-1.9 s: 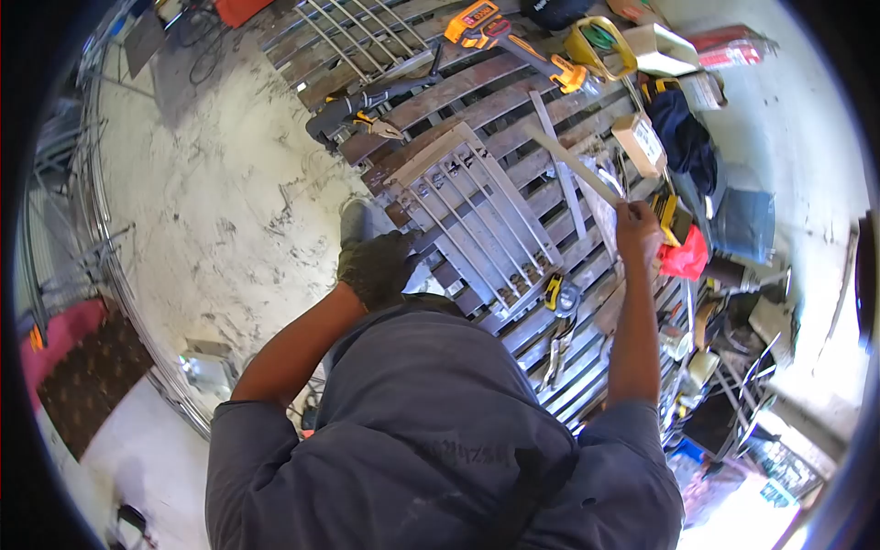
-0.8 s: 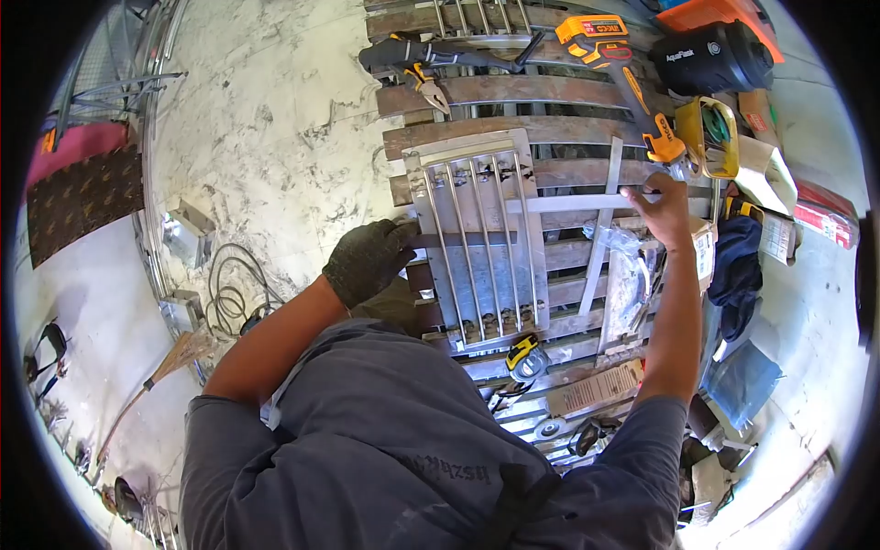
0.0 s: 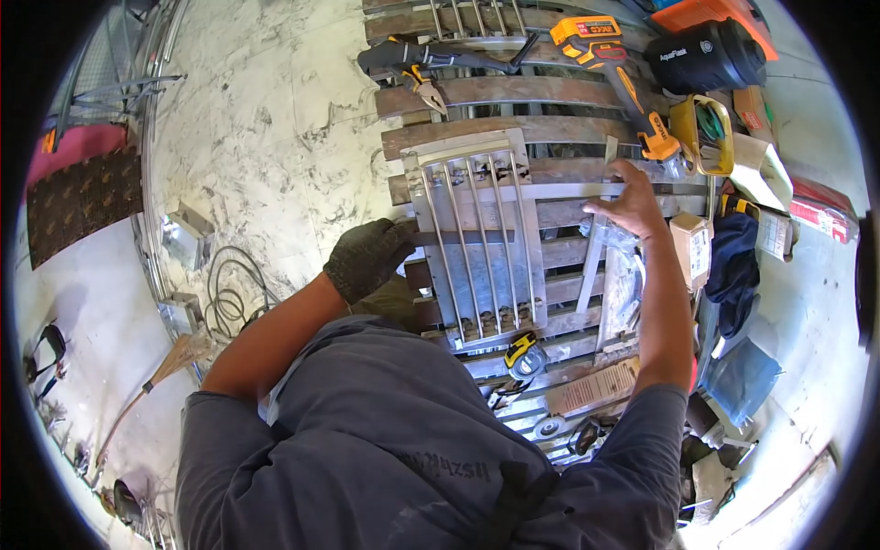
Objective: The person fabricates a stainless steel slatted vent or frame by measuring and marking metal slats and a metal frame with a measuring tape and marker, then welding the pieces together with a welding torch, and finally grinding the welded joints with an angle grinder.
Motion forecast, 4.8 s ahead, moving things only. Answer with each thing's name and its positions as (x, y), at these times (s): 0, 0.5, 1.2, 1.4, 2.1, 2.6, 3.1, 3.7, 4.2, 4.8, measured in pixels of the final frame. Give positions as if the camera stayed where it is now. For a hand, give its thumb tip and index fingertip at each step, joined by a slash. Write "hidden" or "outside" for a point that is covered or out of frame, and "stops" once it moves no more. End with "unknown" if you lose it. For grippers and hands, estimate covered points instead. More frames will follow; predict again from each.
flat silver metal strip: (547, 191) (512, 189) (492, 190) stops
left hand: (409, 247)/(413, 228) (409, 245)/(411, 229) (413, 225)/(420, 190) (415, 223)/(421, 189) (408, 217)/(418, 190) stops
right hand: (591, 199)/(609, 177) (572, 195)/(573, 174) (558, 193)/(558, 169) (554, 193)/(555, 169) (556, 190)/(543, 169) (554, 185)/(542, 165) (554, 184)/(543, 162) (559, 187)/(539, 165) stops

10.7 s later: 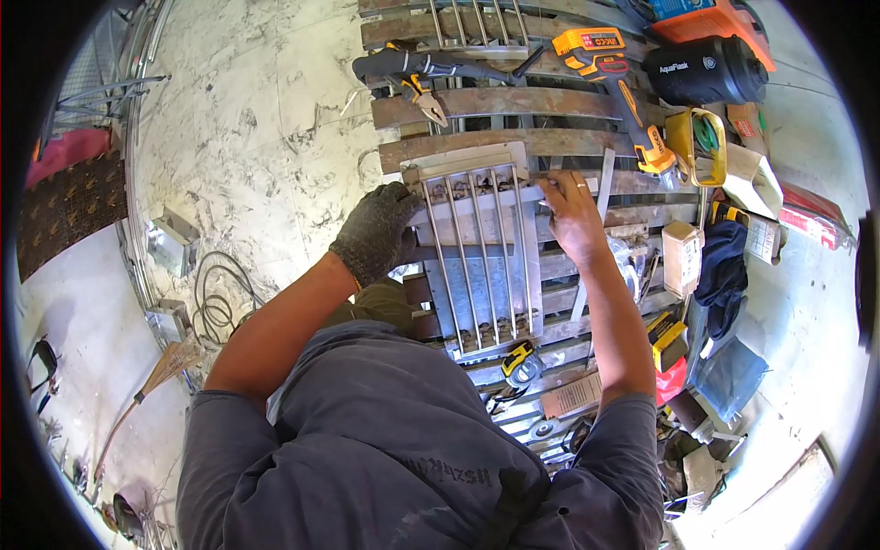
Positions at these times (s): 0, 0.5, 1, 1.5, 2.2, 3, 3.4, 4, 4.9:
flat silver metal strip: (495, 201) (495, 202) (502, 211) (524, 207) (511, 212) stops
black TIG welding torch: (443, 66) (443, 66) (443, 66) (443, 66) (443, 66) (477, 74) (445, 46) (343, 461) (404, 348)
left hand: (406, 234)/(421, 204) (405, 234)/(418, 204) (406, 236)/(412, 208) (401, 238)/(418, 208) (395, 240)/(423, 200) (447, 80)/(444, 51) (398, 51)/(394, 30) (306, 145)/(343, 125) (383, 190)/(396, 180)
right hand: (559, 206)/(542, 182) (559, 205)/(543, 182) (561, 216)/(544, 190) (592, 416)/(607, 394) (515, 506)/(530, 501) (467, 419)/(491, 417) (302, 242)/(350, 244) (325, 435)/(319, 422) (370, 360)/(412, 372)

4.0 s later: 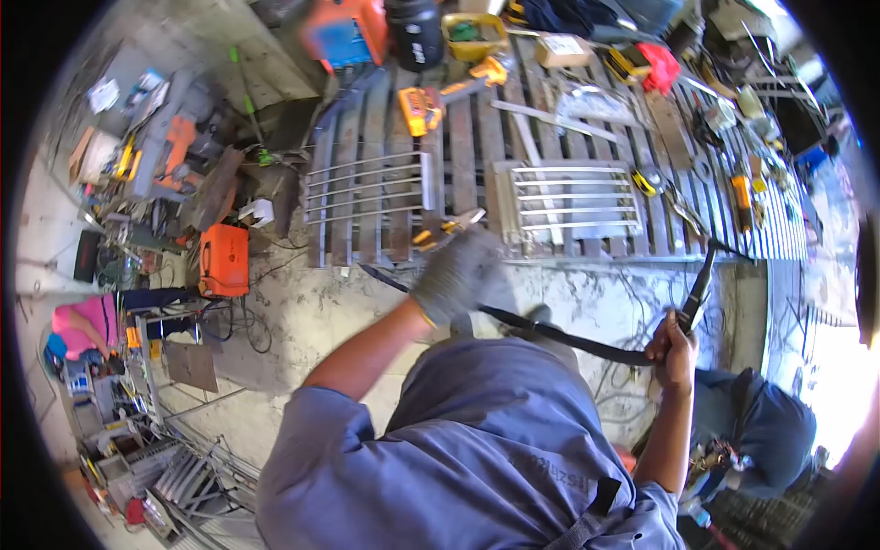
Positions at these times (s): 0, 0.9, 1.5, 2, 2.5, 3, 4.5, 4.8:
black TIG welding torch: (693, 302) (626, 254) (620, 266) (637, 256) (628, 253) (599, 246) (583, 261) (582, 261)
left hand: (505, 264)/(496, 245) (522, 253)/(516, 245) (450, 196)/(445, 189) (350, 42)/(345, 54) (352, 31)/(340, 37) (514, 227)/(514, 220) (538, 237)/(537, 226) (538, 236)/(537, 228)
right hand: (673, 309)/(666, 315) (630, 276)/(642, 251) (624, 286)/(635, 262) (633, 278)/(652, 254) (622, 275)/(642, 254) (607, 267)/(617, 241) (586, 283)/(599, 259) (584, 284)/(597, 261)

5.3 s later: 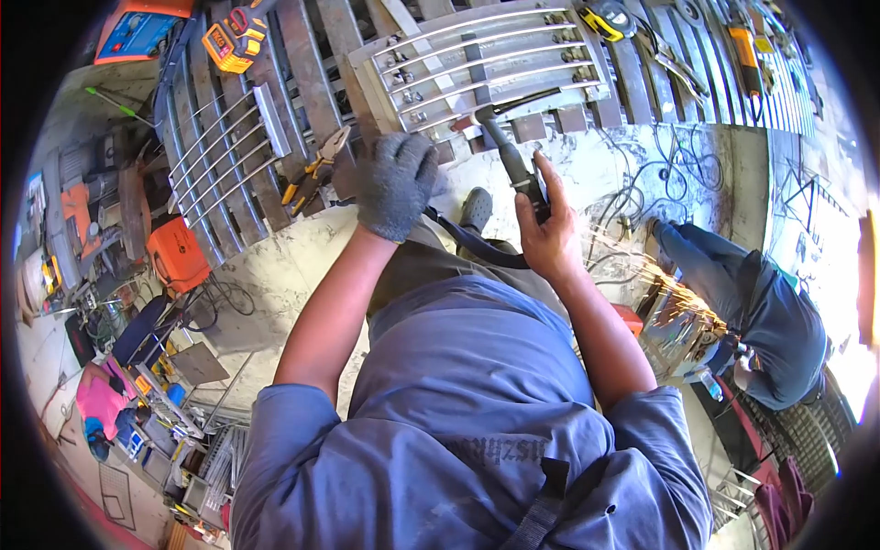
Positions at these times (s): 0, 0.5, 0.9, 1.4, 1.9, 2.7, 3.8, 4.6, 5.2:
yellow and black pliers: (318, 165) (318, 165) (318, 165) (318, 165) (318, 165) (318, 165) (318, 165) (382, 188) (407, 166)
left hand: (434, 154)/(425, 141) (436, 161)/(429, 139) (436, 164)/(432, 135) (434, 169)/(430, 138) (437, 169)/(429, 136) (435, 175)/(431, 142) (436, 174)/(431, 146) (380, 211)/(368, 173) (404, 192)/(399, 155)

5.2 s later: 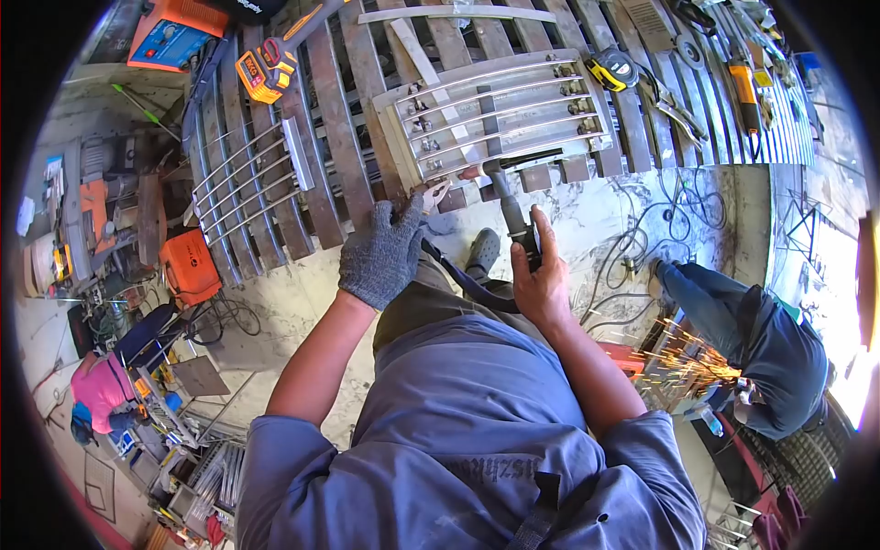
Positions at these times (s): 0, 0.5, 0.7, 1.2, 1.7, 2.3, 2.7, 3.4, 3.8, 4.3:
black TIG welding torch: (513, 214) (512, 214) (512, 213) (511, 215) (509, 213) (508, 210) (508, 208) (513, 205) (518, 208) (532, 213)
left hand: (419, 235)/(416, 200) (415, 232)/(414, 199) (413, 232)/(416, 197) (405, 231)/(415, 193) (404, 231)/(414, 193) (400, 228)/(413, 191) (401, 226)/(414, 190) (410, 227)/(416, 208) (403, 228)/(414, 197) (402, 229)/(414, 193)
right hand: (518, 246)/(539, 207) (515, 247)/(537, 209) (516, 247)/(536, 208) (514, 250)/(535, 211) (517, 244)/(535, 203) (518, 243)/(533, 200) (519, 240)/(533, 196) (521, 241)/(528, 197) (527, 238)/(548, 191) (539, 247)/(561, 202)

